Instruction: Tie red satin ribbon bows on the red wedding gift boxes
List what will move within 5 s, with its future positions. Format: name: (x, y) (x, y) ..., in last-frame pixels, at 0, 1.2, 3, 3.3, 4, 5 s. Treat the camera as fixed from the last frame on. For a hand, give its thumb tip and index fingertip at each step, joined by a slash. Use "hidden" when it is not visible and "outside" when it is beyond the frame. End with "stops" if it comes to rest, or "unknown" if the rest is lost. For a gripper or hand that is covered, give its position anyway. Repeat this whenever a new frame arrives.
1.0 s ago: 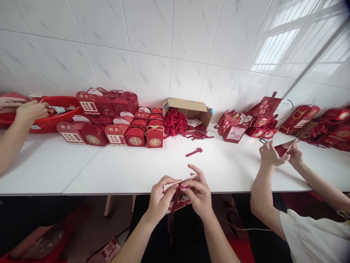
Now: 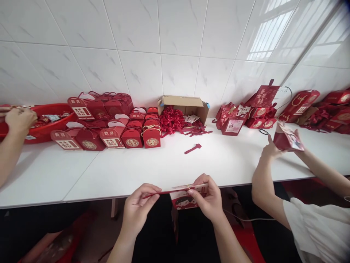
red gift box with cartoon couple print: (185, 197) (181, 207) (172, 200) (221, 145) (239, 131) (239, 131)
short red handle strap: (167, 192) (170, 203) (166, 182) hidden hidden hidden
red gift box with gold rope handles: (152, 136) (152, 136) (152, 136) (152, 136) (152, 136) (167, 151)
left hand: (158, 194)/(155, 197) (175, 199)/(178, 197) (155, 189)/(146, 178) (152, 190)/(151, 186) (163, 196)/(166, 185) (166, 147)/(166, 146)
right hand: (189, 191)/(195, 189) (182, 204)/(187, 200) (186, 216)/(185, 191) (209, 160)/(217, 155) (204, 167)/(207, 160) (204, 167)/(206, 160)

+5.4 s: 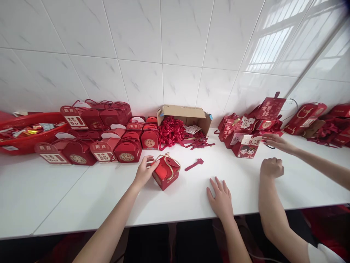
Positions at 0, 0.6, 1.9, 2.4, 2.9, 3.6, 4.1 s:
red gift box with gold rope handles: (166, 172) (167, 180) hidden (176, 195) (165, 194) (170, 196) (170, 197)
red satin ribbon: hidden hidden (168, 142) (192, 119) (195, 152) (202, 211) (201, 214)
left hand: (157, 160)/(156, 156) (163, 169)/(163, 161) unknown
right hand: (208, 189)/(210, 180) (206, 184)/(204, 180) (169, 142)/(169, 141) (209, 112)/(205, 116) unknown

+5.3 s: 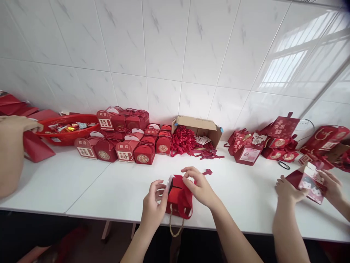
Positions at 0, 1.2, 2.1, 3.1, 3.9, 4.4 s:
red satin ribbon: (188, 208) (168, 189) (184, 191) (180, 187) (186, 188) (190, 190)
left hand: (168, 190)/(165, 184) (139, 191)/(135, 194) (167, 188)/(159, 195) (151, 187)/(156, 185) (153, 169)/(151, 170) (181, 157)/(182, 154)
right hand: (184, 178)/(184, 184) (202, 188)/(198, 182) (201, 191)/(203, 199) (212, 190)/(206, 187) (226, 174)/(221, 173) (212, 156)/(209, 156)

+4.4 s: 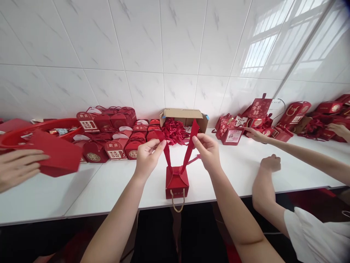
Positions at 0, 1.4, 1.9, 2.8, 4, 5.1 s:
red satin ribbon: (178, 169) (174, 161) (173, 159) (173, 159) (177, 173) (177, 175)
left hand: (167, 143)/(169, 141) (176, 154)/(176, 142) (172, 152)/(173, 156) (171, 150)/(172, 148) (141, 171)/(135, 169) (170, 176)/(157, 181)
right hand: (193, 138)/(192, 139) (180, 152)/(175, 153) (182, 155)/(178, 158) (181, 158)/(176, 162) (212, 168)/(209, 171) (188, 173)/(194, 179)

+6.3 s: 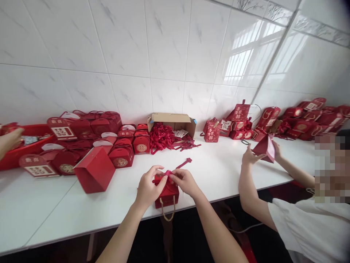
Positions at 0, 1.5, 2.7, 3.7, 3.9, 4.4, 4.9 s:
red gift box with gold rope handles: (166, 192) (166, 192) (166, 192) (163, 199) stops
red satin ribbon: (166, 175) (166, 173) (163, 178) (166, 186) (166, 191) stops
left hand: (164, 176)/(163, 171) (165, 173)/(165, 171) (161, 183)/(159, 179) (162, 186)/(165, 186) (162, 186)/(166, 186) (159, 186)/(163, 187) (155, 186)/(161, 187)
right hand: (169, 176)/(169, 178) (166, 179)/(163, 183) (167, 180)/(165, 183) (172, 183)/(169, 186) (173, 192)/(174, 198) (173, 185)/(160, 188) (172, 188)/(161, 196)

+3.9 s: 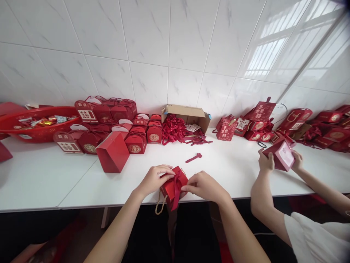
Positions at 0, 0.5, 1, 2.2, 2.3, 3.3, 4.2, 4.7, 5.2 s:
red gift box with gold rope handles: (174, 186) (174, 187) (174, 188) (174, 187) (173, 187) (175, 187) (176, 188) (183, 186) (258, 141)
red satin ribbon: (177, 180) (174, 181) (175, 182) (176, 181) (176, 180) (177, 180) (179, 182) (185, 183) (260, 136)
left hand: (173, 175)/(176, 176) (170, 175)/(173, 176) (166, 174)/(171, 176) (173, 177)/(167, 177) (174, 175)/(167, 175) (177, 175)/(173, 178) (179, 178)/(174, 178) (163, 181)/(158, 175) (123, 158)/(98, 153)
right hand: (184, 182)/(183, 188) (183, 176)/(171, 177) (181, 178)/(171, 184) (181, 178)/(173, 184) (181, 178)/(172, 184) (187, 172)/(189, 171) (191, 177)/(194, 177) (181, 202)/(200, 178) (225, 189)/(227, 184)

